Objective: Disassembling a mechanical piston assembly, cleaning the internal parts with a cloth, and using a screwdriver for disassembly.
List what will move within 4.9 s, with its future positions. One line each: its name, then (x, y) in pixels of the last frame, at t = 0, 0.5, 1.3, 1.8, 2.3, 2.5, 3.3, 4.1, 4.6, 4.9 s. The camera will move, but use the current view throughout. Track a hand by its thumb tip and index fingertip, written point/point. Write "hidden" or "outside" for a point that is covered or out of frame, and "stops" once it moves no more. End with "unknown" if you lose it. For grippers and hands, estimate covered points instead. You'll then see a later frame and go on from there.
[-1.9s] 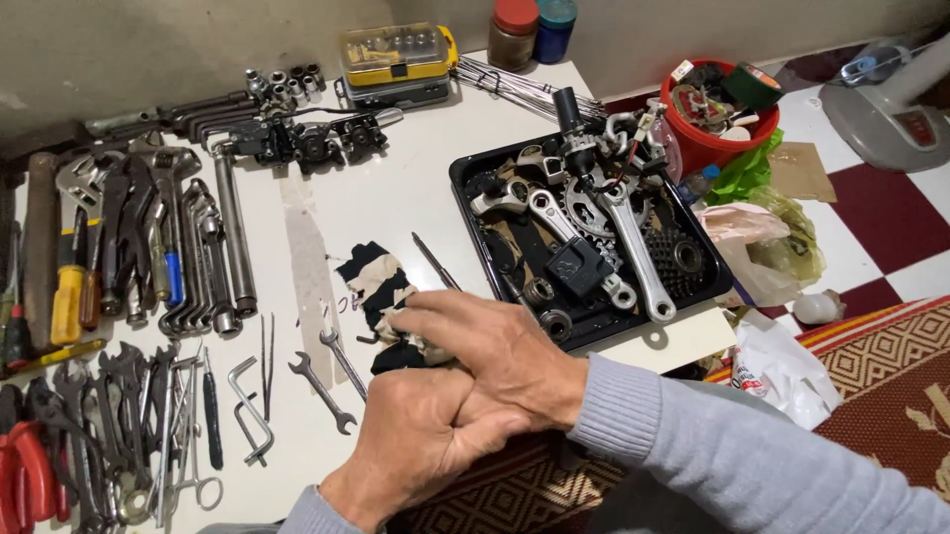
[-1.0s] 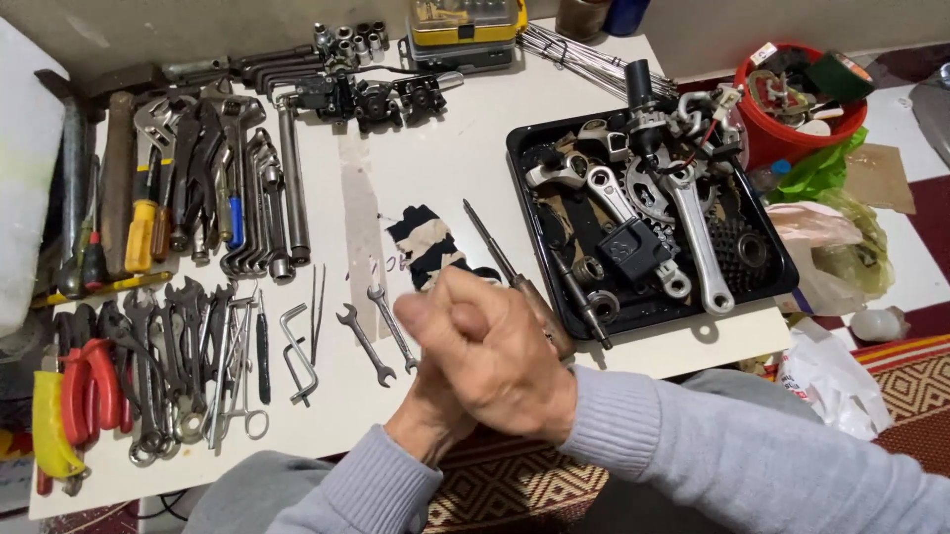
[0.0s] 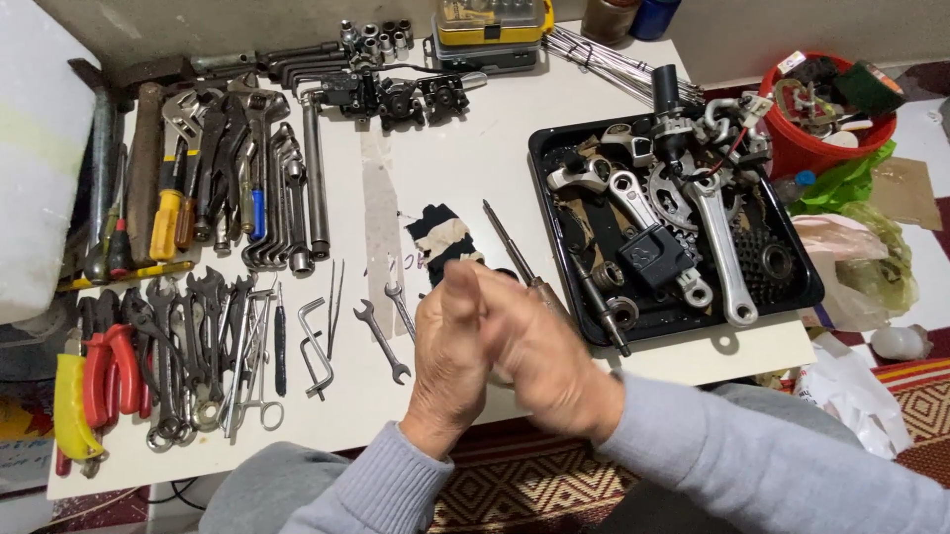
left hand: (455, 283)/(514, 316) (368, 266)/(453, 226) (414, 266)/(485, 237) (421, 256)/(484, 270) (432, 257)/(447, 317) (445, 252)/(445, 343) (444, 285)/(450, 373) (535, 325)/(542, 388) (472, 273)/(498, 286) (491, 294)/(509, 283)
right hand: (492, 316)/(448, 327) (475, 281)/(484, 245) (457, 319)/(481, 357) (459, 351)/(420, 299) (450, 337)/(431, 328) (460, 322)/(418, 313) (491, 290)/(406, 309) (459, 308)/(482, 346) (503, 274)/(507, 306) (571, 207)/(563, 240)

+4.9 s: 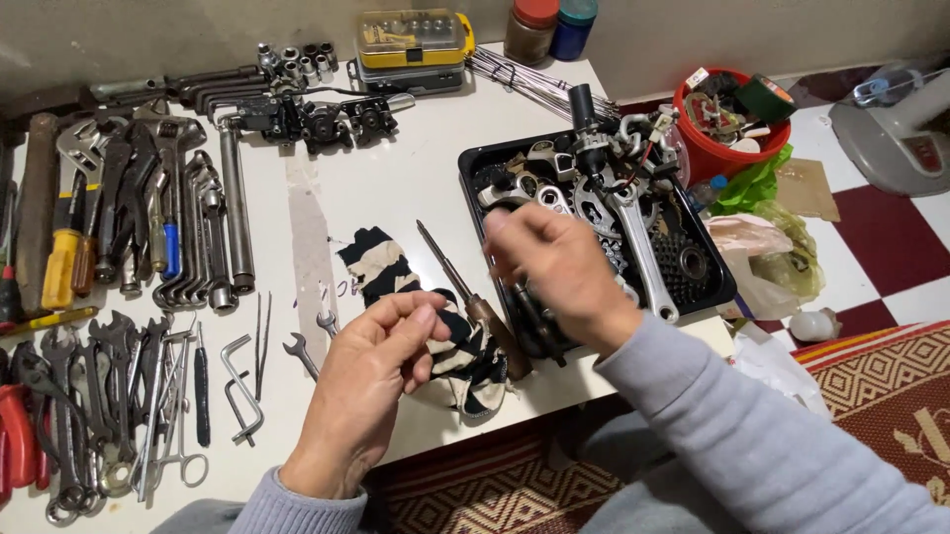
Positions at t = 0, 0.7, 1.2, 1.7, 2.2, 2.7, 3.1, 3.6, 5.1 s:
black and silver cylindrical assembly with wire: (589, 138) (589, 138) (583, 124) (578, 118) (579, 111) (589, 102) (611, 75) (461, 160) (89, 284)
black and cream striped cloth: (453, 338) (453, 338) (428, 325) (424, 335) (400, 333) (396, 326) (407, 327) (324, 318) (389, 344)
left hand: (426, 314)/(444, 302) (471, 346)/(468, 335) (461, 371)/(438, 313) (450, 373)/(435, 339) (447, 381)/(434, 368) (446, 373)/(429, 368) (442, 373)/(421, 367) (382, 299)/(424, 275) (10, 317)/(80, 287)
right hand: (495, 223)/(492, 255) (649, 121)/(644, 117) (596, 139)/(608, 107) (597, 141)/(609, 108) (594, 138)/(604, 101) (592, 123)/(619, 67) (624, 95)/(655, 41) (511, 181)/(490, 123) (438, 340)/(420, 315)

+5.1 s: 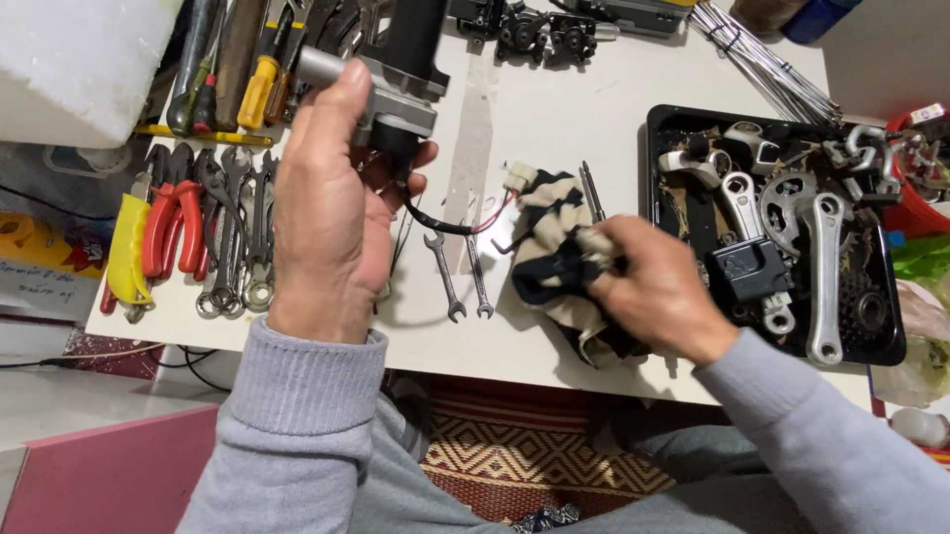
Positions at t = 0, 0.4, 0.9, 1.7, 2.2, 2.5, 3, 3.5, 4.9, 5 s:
black and silver cylindrical assembly with wire: (393, 82) (363, 77) (389, 79) (424, 92) (442, 93) (448, 85) (429, 78) (395, 69) (404, 73) (445, 84)
black and cream striped cloth: (564, 260) (684, 213) (662, 239) (517, 260) (511, 268) (543, 247) (559, 249) (517, 241) (614, 74) (652, 92)
wooden-handled screwdriver: (594, 200) (594, 200) (594, 200) (594, 200) (594, 200) (594, 200) (594, 200) (547, 305) (433, 226) (433, 226)
left hand: (350, 82)/(380, 82) (308, 71)/(343, 63) (342, 71)/(365, 52) (384, 89)/(407, 77) (402, 90)/(420, 74) (410, 89)/(432, 75) (389, 77)/(412, 62) (350, 61)/(377, 53) (341, 50)/(381, 61) (393, 61)/(428, 77)
right hand: (598, 275)/(590, 245) (725, 203)/(721, 172) (700, 233)/(692, 188) (521, 277)/(510, 248) (518, 323)/(521, 243) (576, 274)/(572, 245) (592, 283)/(597, 241) (536, 258)/(534, 213) (641, 82)/(623, 53) (691, 114)/(663, 86)

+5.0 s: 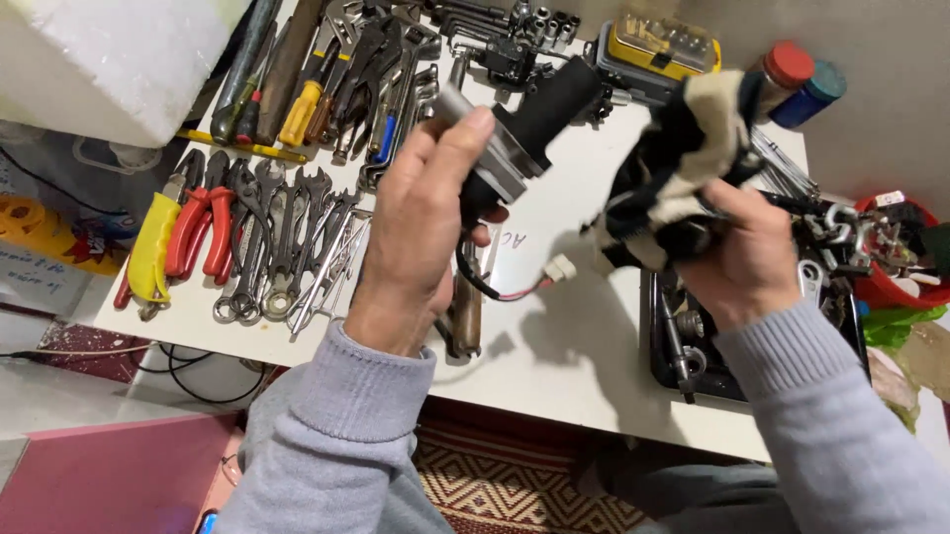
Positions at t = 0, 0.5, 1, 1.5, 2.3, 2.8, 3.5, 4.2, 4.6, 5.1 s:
black and silver cylindrical assembly with wire: (512, 145) (596, 232) (620, 265) (598, 264) (518, 177) (448, 134) (476, 133) (590, 222) (631, 230) (594, 238)
black and cream striped cloth: (680, 171) (817, 226) (855, 354) (942, 320) (672, 302) (641, 322) stops
wooden-handled screwdriver: (468, 297) (468, 297) (468, 297) (468, 297) (468, 297) (468, 297) (530, 263) (910, 216) outside hidden
left hand: (476, 124)/(494, 137) (598, 186)/(579, 239) (654, 279)/(648, 245) (621, 267)/(606, 264) (481, 140)/(535, 149) (383, 106)/(458, 115) (411, 109)/(476, 114) (572, 194)/(559, 199) (623, 225)/(579, 157) (584, 214)/(585, 227)
right hand: (707, 190)/(683, 164) (705, 300)/(745, 175) (692, 290)/(661, 279) (650, 349)/(640, 292) (651, 345)/(636, 264) (436, 333)/(468, 279) (523, 332)/(517, 299) (683, 252)/(676, 208) (694, 252)/(700, 221) (614, 312)/(651, 262)

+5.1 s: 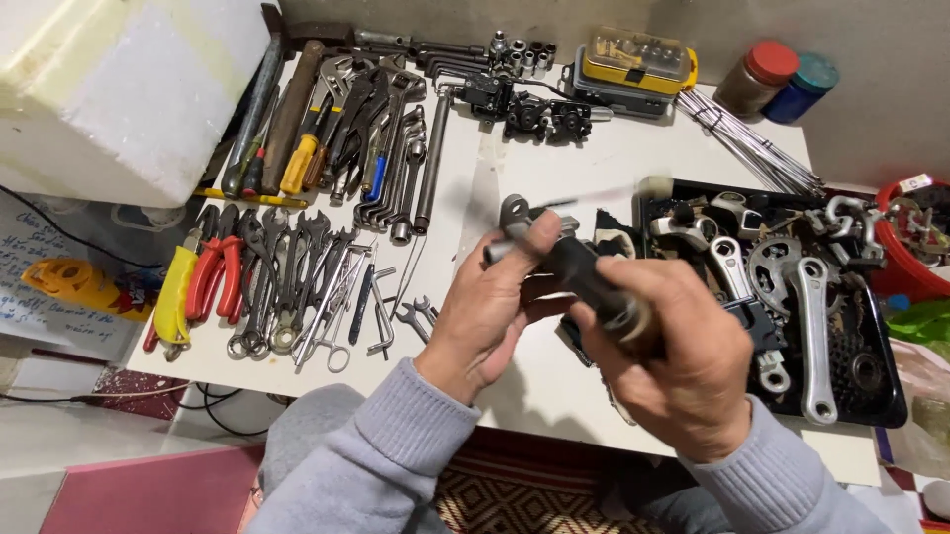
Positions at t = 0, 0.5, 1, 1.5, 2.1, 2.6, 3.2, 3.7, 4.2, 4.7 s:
black and silver cylindrical assembly with wire: (555, 249) (460, 189) (446, 195) (454, 195) (456, 195) (462, 186) (466, 191) (455, 194) stops
wooden-handled screwdriver: (626, 314) (605, 287) (564, 346) (561, 339) (563, 342) (574, 352) (581, 330) stops
left hand: (542, 228)/(552, 240) (447, 175)/(469, 162) (424, 170)/(454, 165) (439, 171)/(471, 169) (441, 172)/(469, 160) (445, 171)/(473, 153) (455, 177)/(481, 155) (439, 170)/(479, 163) (438, 171)/(477, 165) (447, 172)/(481, 168)
right hand: (580, 317)/(604, 266) (587, 361)/(596, 296) (569, 413)/(573, 354) (574, 405)/(571, 351) (594, 397)/(563, 355) (630, 391)/(553, 369) (578, 390)/(604, 322) (631, 373)/(589, 331) (631, 362)/(582, 347) (621, 376)/(580, 356)

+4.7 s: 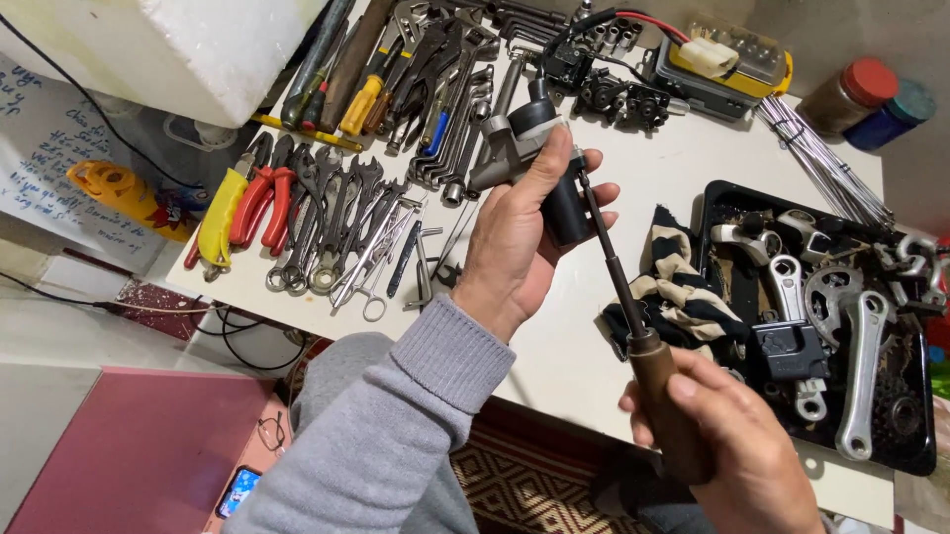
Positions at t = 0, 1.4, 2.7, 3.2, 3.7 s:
black and silver cylindrical assembly with wire: (554, 172) (551, 173) (554, 129) (578, 132) (581, 138)
wooden-handled screwdriver: (641, 334) (644, 330) (696, 317) (663, 331) (663, 335)
left hand: (554, 141)/(578, 144) (547, 141)/(573, 140) (561, 154)/(575, 143) (579, 168)/(554, 113) (593, 174)/(549, 104)
right hand: (683, 387)/(635, 358) (655, 403)/(654, 349) (710, 395)/(706, 339) (685, 410)/(681, 351) (694, 408)/(676, 352)

